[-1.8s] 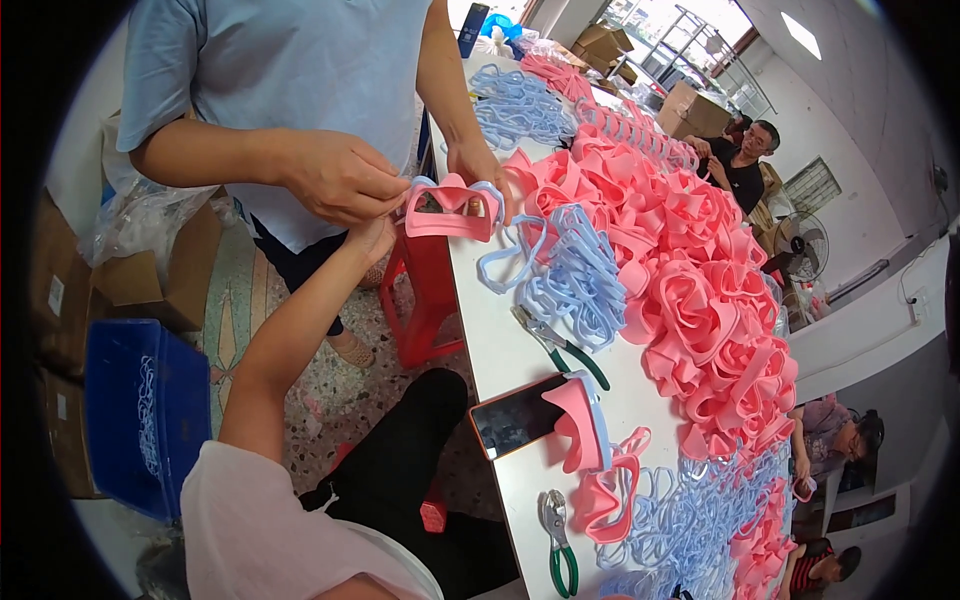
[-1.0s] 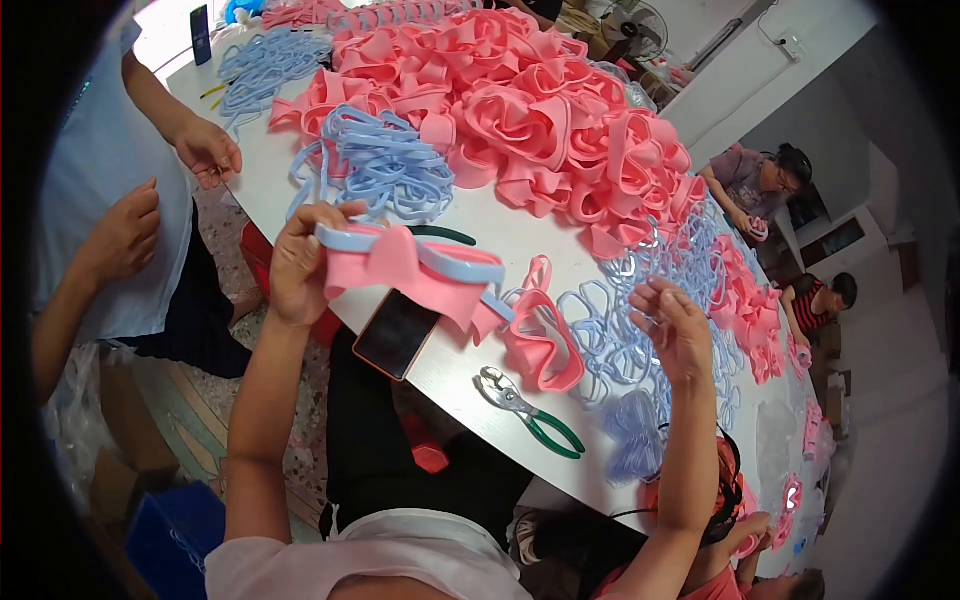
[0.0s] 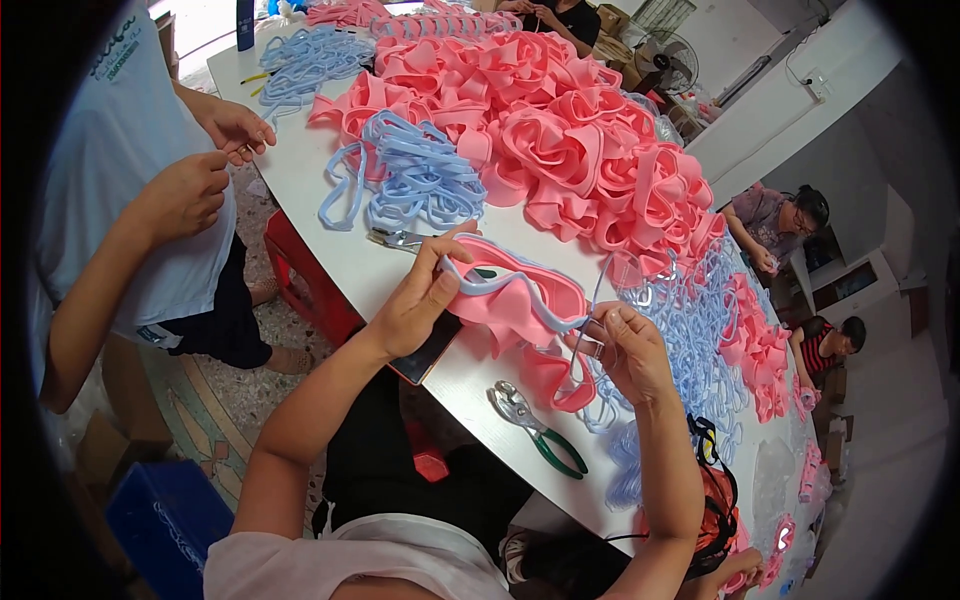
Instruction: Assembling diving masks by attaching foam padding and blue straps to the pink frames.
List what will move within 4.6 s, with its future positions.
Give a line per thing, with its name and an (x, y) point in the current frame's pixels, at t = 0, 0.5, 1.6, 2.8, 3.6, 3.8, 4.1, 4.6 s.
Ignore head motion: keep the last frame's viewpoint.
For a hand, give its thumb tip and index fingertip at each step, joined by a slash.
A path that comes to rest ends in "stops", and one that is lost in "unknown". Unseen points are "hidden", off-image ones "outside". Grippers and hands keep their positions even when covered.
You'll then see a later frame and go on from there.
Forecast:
pink diving mask with thin blue rim: (513, 294) (521, 310) (507, 335) (520, 331) (517, 339) (520, 348) (521, 355) (527, 353)
clear mask lens: (600, 312) (611, 316) (572, 316) (520, 325) (517, 329) (521, 337) (521, 345) (530, 344)
left hand: (456, 275)/(469, 254) (496, 362)/(483, 275) (500, 366)/(499, 293) (507, 378)/(494, 304) (498, 388)/(486, 332) (496, 396)/(490, 343) (493, 398)/(494, 343) (498, 380)/(490, 285)
right hand: (614, 306)/(590, 309) (620, 312)/(595, 313) (576, 322)/(551, 328) (546, 354)/(545, 309) (532, 341)/(540, 295) (529, 349)/(532, 311) (533, 356)/(532, 325) (541, 345)/(544, 324)

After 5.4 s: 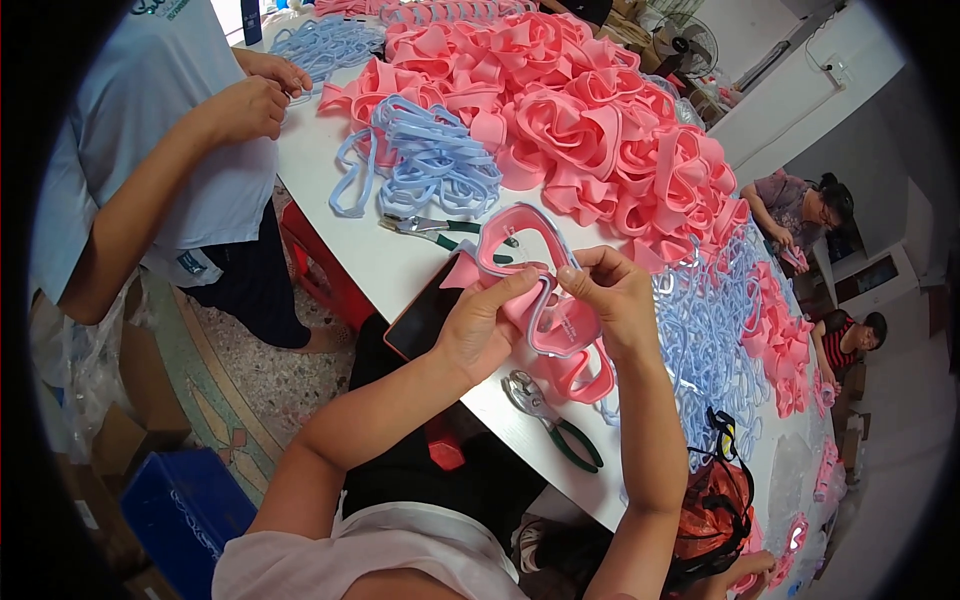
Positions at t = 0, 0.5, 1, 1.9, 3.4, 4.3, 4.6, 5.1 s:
pink diving mask with thin blue rim: (540, 282) (546, 293) (556, 267) (575, 264) (580, 274) (577, 275) (566, 271) (557, 254)
clear mask lens: (546, 279) (553, 290) (563, 263) (582, 255) (589, 266) (585, 266) (575, 259) (564, 243)
left hand: (524, 270)/(537, 260) (538, 285)/(540, 275) (547, 256)/(553, 250) (541, 241)/(547, 184) (522, 208)/(546, 212) (543, 236)/(555, 208) (532, 242)/(537, 201) (521, 229)/(517, 189)
right hand: (560, 270)/(564, 260) (568, 285)/(577, 280) (577, 254)/(588, 251) (595, 257)/(609, 252) (600, 259)/(610, 251) (596, 262)/(606, 254) (610, 244)/(609, 231) (611, 275)/(624, 264)

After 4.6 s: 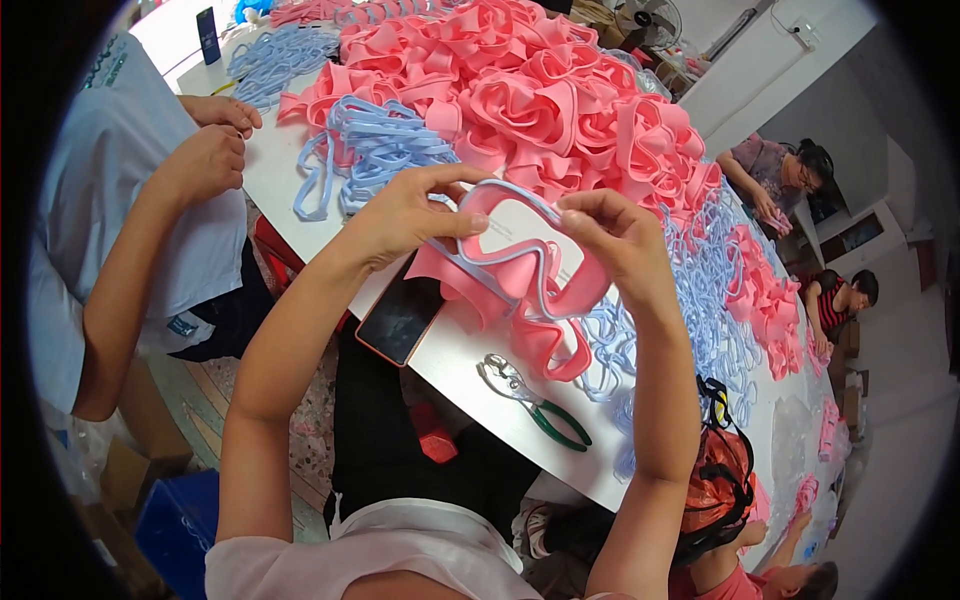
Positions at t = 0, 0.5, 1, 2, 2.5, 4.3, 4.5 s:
pink diving mask with thin blue rim: (528, 250) (519, 234) (500, 258) (497, 264) (387, 153) (371, 40) hidden
clear mask lens: (533, 237) (522, 222) (503, 241) (502, 249) (383, 142) hidden hidden
left hand: (485, 224)/(490, 183) (474, 213)/(470, 174) (465, 296)/(485, 228) (458, 294)/(474, 231) (357, 166)/(346, 114) (272, 115)/(288, 93) (261, 191)/(273, 172)
right hand: (566, 218)/(566, 205) (575, 250)/(587, 238) (575, 268)/(584, 248) (552, 266)/(570, 195) (603, 303)/(621, 233) (609, 322)/(626, 265) (601, 360)/(620, 324)

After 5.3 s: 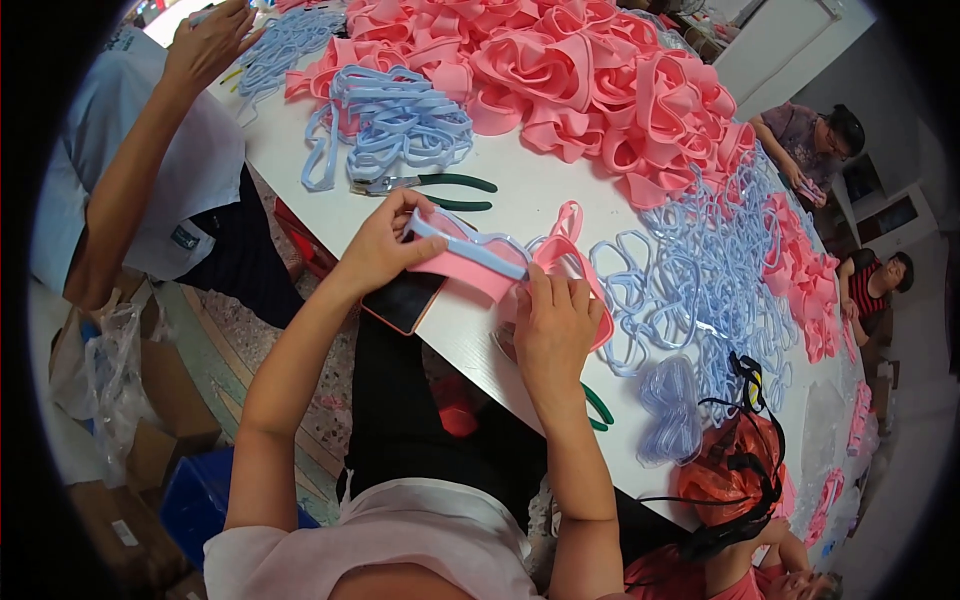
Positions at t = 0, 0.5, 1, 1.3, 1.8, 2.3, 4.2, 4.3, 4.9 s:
pink diving mask with thick blue frame: (466, 255) (484, 308) (507, 326) (498, 357) (509, 368) (501, 382) (486, 373) (485, 371) (520, 336)
left hand: (442, 246)/(428, 213) (462, 368)/(421, 319) (469, 350)/(463, 271) (522, 362)/(537, 289) (505, 337)/(517, 310) (501, 345)/(507, 330) (510, 324)/(515, 312) (510, 322)/(515, 311) (508, 368)/(495, 331)
right hand: (529, 298)/(538, 261) (562, 307)/(552, 280) (578, 316)/(579, 280) (544, 349)/(544, 305) (529, 343)/(536, 313) (519, 344)/(519, 326) (532, 324)/(535, 314) (533, 321)/(535, 313) (567, 312)/(573, 303)

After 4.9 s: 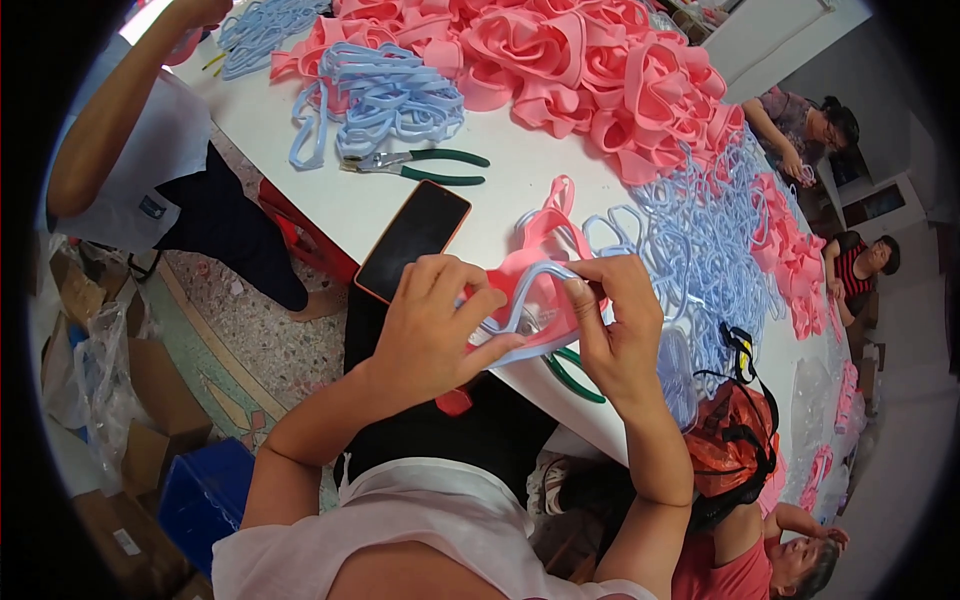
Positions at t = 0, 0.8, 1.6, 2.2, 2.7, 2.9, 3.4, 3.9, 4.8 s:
pink diving mask with thick blue frame: (522, 307) (449, 289) (440, 324) (462, 320) (468, 327) (467, 324) (466, 293) (487, 299) (472, 294)
green-handled slip-joint pliers: (561, 367) (549, 347) (576, 308) (610, 274) (560, 276) (559, 277) (601, 282) (583, 299) (602, 279)
left hand: (511, 340)/(497, 302) (438, 320)/(415, 294) (412, 361)/(395, 325) (433, 351)/(422, 316) (450, 354)/(446, 338) (452, 348)/(448, 334) (444, 314)/(457, 265) (448, 300)/(448, 266) (459, 306)/(465, 276)
right hand: (569, 283)/(574, 274) (569, 392)/(576, 349) (625, 318)/(616, 287) (650, 279)/(644, 257) (591, 261)/(590, 238) (586, 254)/(592, 244) (636, 250)/(643, 251) (627, 282)/(628, 265) (633, 248)/(635, 233)

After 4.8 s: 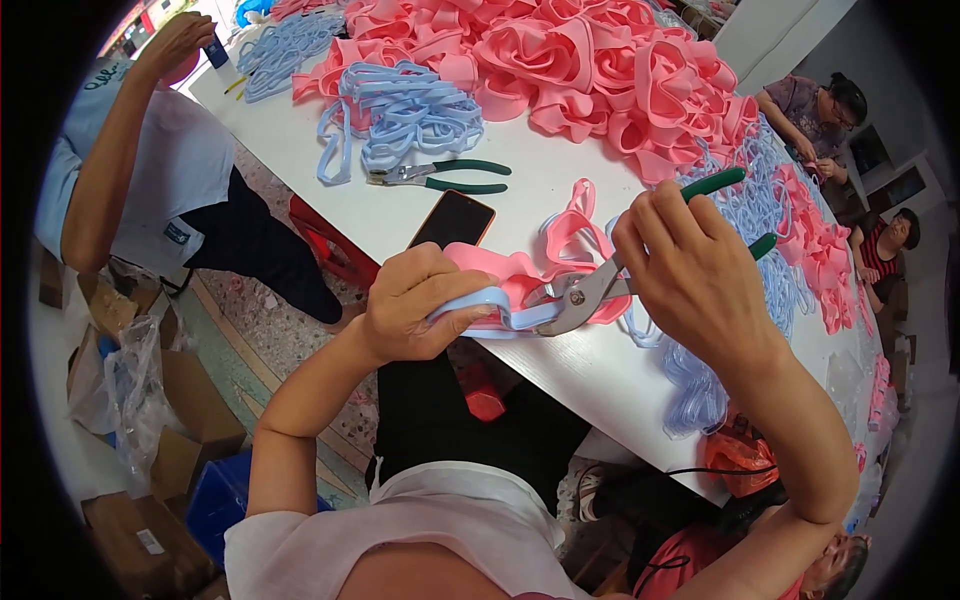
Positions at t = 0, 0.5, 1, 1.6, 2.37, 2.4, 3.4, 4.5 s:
pink diving mask with thick blue frame: (495, 294) (489, 294) (496, 291) (494, 300) (484, 283) (479, 278) (533, 317) (561, 286)
green-handled slip-joint pliers: (618, 273) (604, 274) (601, 288) (621, 284) (636, 307) (642, 308) (599, 356) (599, 356)
left hand: (484, 307)/(488, 277) (480, 307)/(478, 279) (473, 301)/(464, 271) (471, 292)/(469, 264) (430, 232)/(439, 229) (426, 228)/(435, 226) (544, 267)/(545, 241) (563, 273)/(572, 236)
right hand: (649, 242)/(650, 228) (633, 249)/(638, 230) (642, 260)/(648, 244) (666, 256)/(661, 243) (683, 325)/(683, 308) (679, 334)/(683, 316) (567, 310)/(564, 309) (600, 283)/(601, 255)

